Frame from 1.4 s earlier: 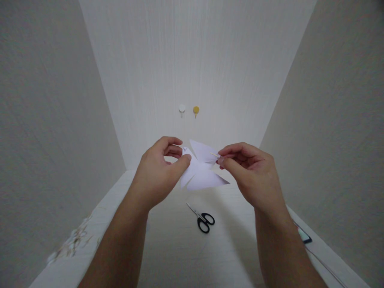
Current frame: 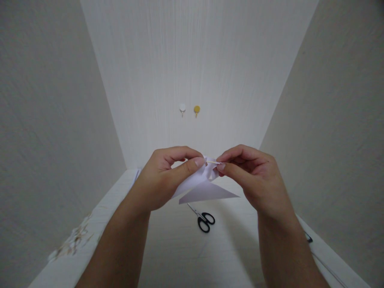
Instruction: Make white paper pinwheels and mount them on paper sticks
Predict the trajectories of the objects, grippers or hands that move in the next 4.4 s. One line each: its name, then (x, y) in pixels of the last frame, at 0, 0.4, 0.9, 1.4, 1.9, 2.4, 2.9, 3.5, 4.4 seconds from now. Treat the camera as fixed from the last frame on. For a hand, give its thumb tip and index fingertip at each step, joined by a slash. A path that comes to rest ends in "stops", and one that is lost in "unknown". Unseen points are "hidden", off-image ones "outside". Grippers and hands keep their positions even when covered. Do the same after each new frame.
white paper pinwheel: (203, 182) (203, 185) (202, 184) (203, 185) (204, 189) (203, 191) (202, 165) (202, 170) (203, 162)
left hand: (206, 161)/(208, 168) (207, 162)/(207, 172) (201, 160)/(199, 156) (205, 163)/(207, 163) (210, 165)/(211, 165) (206, 168)/(208, 169) (199, 159)/(203, 162) (203, 165)/(209, 165) (206, 159)/(195, 144)
right hand: (215, 165)/(218, 164) (213, 169)/(217, 168) (216, 166)/(219, 165) (215, 168)/(218, 166) (215, 173)/(220, 169) (212, 176)/(217, 171) (214, 164)/(213, 163) (211, 167)/(209, 162) (214, 161)/(210, 159)

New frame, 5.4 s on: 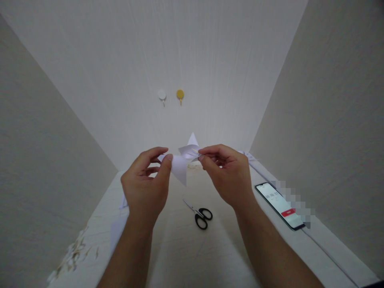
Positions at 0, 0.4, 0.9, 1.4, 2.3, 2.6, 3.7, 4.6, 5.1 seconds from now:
white paper pinwheel: (185, 158) (188, 155) (186, 167) (185, 170) (185, 179) (186, 183) (187, 181) stops
left hand: (170, 155)/(167, 149) (180, 160)/(174, 153) (180, 162)/(186, 159) (180, 164)/(186, 163) (185, 170)/(186, 171) (182, 174)/(181, 173) (177, 170)/(181, 174) (185, 173)/(181, 168) (184, 173)/(182, 166)
right hand: (201, 158)/(197, 154) (203, 157)/(198, 153) (199, 162)/(193, 161) (196, 165)/(191, 164) (195, 170)/(191, 171) (194, 173)/(192, 171) (195, 170)/(191, 170) (191, 172)/(191, 168) (189, 178)/(189, 165)

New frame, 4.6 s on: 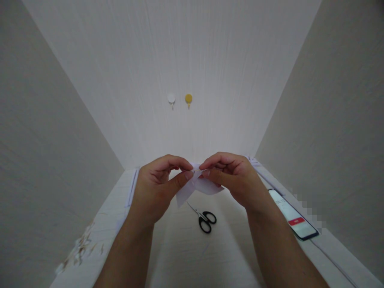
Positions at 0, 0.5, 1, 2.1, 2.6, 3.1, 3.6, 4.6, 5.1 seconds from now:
white paper pinwheel: (196, 182) (197, 180) (201, 155) (199, 159) (201, 161) (200, 158) (206, 148) (198, 151) (200, 151)
right hand: (201, 173)/(201, 169) (199, 178)/(200, 166) (212, 157)/(214, 153) (212, 166)/(207, 166) (212, 166)/(208, 165) (208, 163)/(209, 162) (213, 155)/(215, 154) (206, 164)/(206, 163) (208, 164)/(208, 162)

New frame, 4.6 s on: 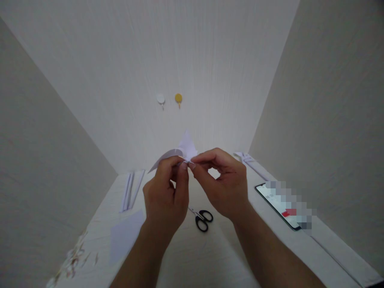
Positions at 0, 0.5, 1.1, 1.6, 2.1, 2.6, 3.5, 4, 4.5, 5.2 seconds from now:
white paper pinwheel: (184, 152) (186, 152) (186, 148) (189, 153) (189, 158) (189, 160) (191, 167) stops
left hand: (184, 167)/(184, 163) (188, 171)/(188, 164) (184, 165)/(183, 150) (187, 165)/(196, 160) (187, 170)/(195, 168) (189, 171)/(198, 162) (183, 171)/(196, 157) (184, 170)/(188, 167) (184, 170)/(189, 169) (183, 172)/(189, 171)
right hand: (193, 165)/(191, 164) (194, 165)/(194, 163) (196, 160)/(197, 158) (199, 164)/(197, 163) (198, 165)/(197, 164) (198, 167)/(197, 166) stops

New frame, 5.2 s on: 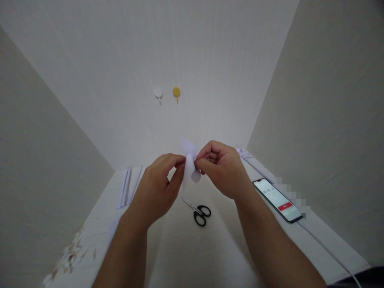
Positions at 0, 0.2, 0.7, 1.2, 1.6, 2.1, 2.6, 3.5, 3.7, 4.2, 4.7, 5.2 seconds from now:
white paper pinwheel: (190, 163) (187, 160) (186, 159) (187, 159) (179, 152) (186, 155) (183, 152) (186, 158) stops
left hand: (184, 166)/(189, 165) (182, 163)/(187, 161) (180, 166)/(186, 164) (180, 168)/(187, 166) (175, 161)/(180, 155) (181, 165)/(185, 156) (176, 161)/(175, 154) (183, 166)/(182, 159) (182, 165)/(182, 159) (183, 168)/(189, 157) (185, 170)/(193, 157) (186, 168)/(187, 157)
right hand: (195, 163)/(199, 162) (193, 162)/(198, 161) (196, 160)/(196, 163) (193, 161)/(196, 165) (186, 155)/(195, 148) (192, 160)/(198, 138) (188, 163)/(198, 127) (189, 166)/(190, 160) (187, 166)/(190, 162) (187, 164)/(189, 162) (186, 167)/(190, 161) (194, 159)/(192, 160)

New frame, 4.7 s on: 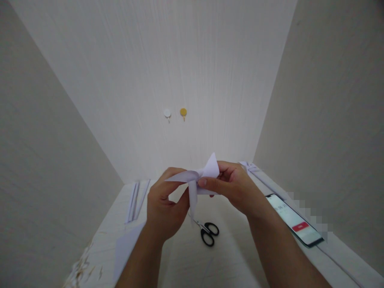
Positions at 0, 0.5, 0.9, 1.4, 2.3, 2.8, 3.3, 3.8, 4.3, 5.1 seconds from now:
white paper pinwheel: (197, 179) (196, 179) (196, 181) (196, 182) (199, 184) (204, 195) (205, 195) (202, 193) (199, 192) (203, 190)
left hand: (194, 188)/(201, 176) (194, 185)/(196, 176) (197, 187)/(195, 179) (198, 187)/(195, 176) (195, 187)/(197, 179) (204, 197)/(212, 190) (205, 198)/(213, 195) (202, 195)/(204, 196) (197, 190)/(203, 188) (199, 191)/(204, 189)
right hand: (195, 186)/(198, 180) (202, 179)/(201, 179) (201, 176)/(201, 179) (202, 181)/(206, 178) (201, 192)/(203, 187) (205, 186)/(204, 186) (204, 187)/(208, 190) (203, 187)/(206, 189) (209, 181)/(206, 169) (206, 181)/(206, 185)

